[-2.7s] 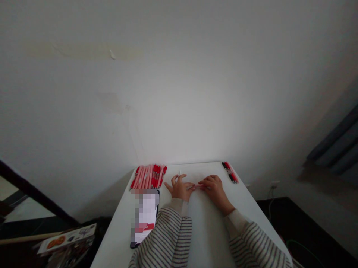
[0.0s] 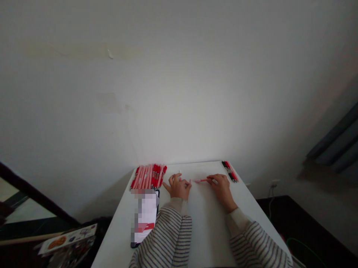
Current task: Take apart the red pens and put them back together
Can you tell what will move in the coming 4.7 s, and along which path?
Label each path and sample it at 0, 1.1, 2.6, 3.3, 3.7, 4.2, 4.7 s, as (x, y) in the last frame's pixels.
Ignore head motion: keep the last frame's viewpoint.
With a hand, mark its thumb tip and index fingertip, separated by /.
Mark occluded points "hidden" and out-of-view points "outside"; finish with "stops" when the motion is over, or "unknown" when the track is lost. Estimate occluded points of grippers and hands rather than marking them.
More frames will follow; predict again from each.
red translucent pen barrel: (206, 180) (203, 181) (211, 187) (207, 185) (203, 185) stops
left hand: (191, 185)/(189, 186) (196, 186)/(196, 184) (196, 186)/(196, 185) (186, 183)/(182, 176) (185, 184)/(180, 177) (183, 184)/(180, 177) (181, 181)/(178, 181)
right hand: (208, 179)/(208, 178) (209, 177)/(207, 175) (215, 181)/(210, 179) (208, 181)/(205, 178) (205, 181)/(202, 178) (211, 181)/(205, 178) (211, 182)/(205, 179)

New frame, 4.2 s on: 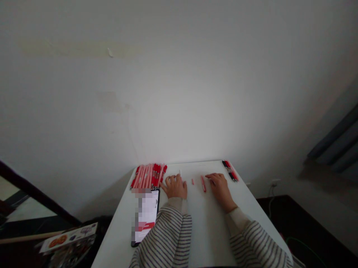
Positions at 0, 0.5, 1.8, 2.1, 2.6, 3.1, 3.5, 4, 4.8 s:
white pen refill: (180, 173) (182, 175) (199, 180) (198, 179) (198, 178) stops
pink pen grip section: hidden (182, 181) (190, 180) (188, 180) (187, 179) (186, 178) (186, 178) (182, 179) hidden
left hand: (183, 183)/(180, 176) (181, 180)/(179, 180) (190, 181)/(189, 180) (188, 181)/(187, 180) (187, 180)/(186, 179) (186, 179)/(185, 178) (185, 179)/(184, 178) (181, 178)/(179, 180) (182, 181)/(178, 179)

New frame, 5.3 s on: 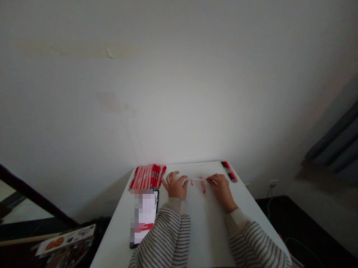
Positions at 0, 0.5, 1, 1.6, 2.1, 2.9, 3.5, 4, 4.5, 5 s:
white pen refill: (197, 179) (198, 177) (198, 177) (198, 177) (197, 180) (190, 175) stops
left hand: (186, 181)/(187, 178) (185, 183)/(185, 182) (182, 183)/(184, 183) (182, 183)/(183, 183) (188, 183)/(188, 177) (184, 180)/(184, 180) (185, 187)/(184, 184) (187, 188)/(183, 184) (188, 189)/(177, 177) (186, 191)/(175, 183)

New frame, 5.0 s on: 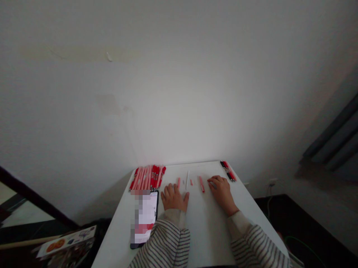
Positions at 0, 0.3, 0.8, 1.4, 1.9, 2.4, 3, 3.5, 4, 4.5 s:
small red pen clicker: (191, 182) (191, 182) (191, 182) (191, 182) (191, 182) (192, 182) (195, 183) (197, 185) stops
left hand: (186, 193)/(175, 185) (186, 193)/(175, 185) (186, 193)/(176, 185) (186, 193)/(176, 183) (192, 188)/(190, 183) (191, 184)/(191, 185) (194, 185)/(194, 185) (195, 186)/(195, 186) stops
right hand: (211, 183)/(208, 181) (210, 182)/(208, 180) (199, 186)/(196, 179) (198, 184)/(197, 178) (209, 180)/(211, 178) (209, 180)/(211, 181) (206, 181)/(206, 180) (204, 182)/(203, 181) (202, 184)/(202, 184) (201, 184)/(201, 184)

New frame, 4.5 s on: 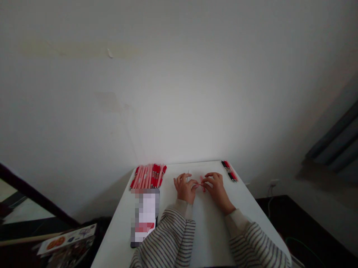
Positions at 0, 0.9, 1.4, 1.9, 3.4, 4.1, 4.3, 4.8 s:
left hand: (196, 186)/(198, 184) (199, 186)/(198, 185) (197, 184)/(198, 184) (193, 183)/(193, 181) (193, 182)/(193, 181) (193, 184)/(194, 182) (193, 184)/(194, 181) (191, 183)/(191, 179)

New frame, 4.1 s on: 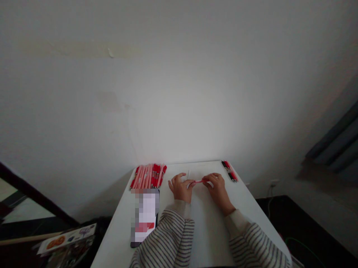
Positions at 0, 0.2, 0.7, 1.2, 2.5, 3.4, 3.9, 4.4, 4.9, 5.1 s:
white pen refill: (189, 176) (189, 176) (189, 176) (189, 176) (189, 176) (190, 178) (194, 182) (197, 179) (200, 179) (200, 179)
left hand: (193, 184)/(194, 182) (193, 184)/(194, 181) (191, 183)/(191, 179) (191, 183)/(191, 179) (190, 185)/(188, 181) (188, 186)/(187, 186) (192, 184)/(193, 185) (186, 183)/(186, 179) (185, 185)/(184, 183) (184, 184)/(183, 183)

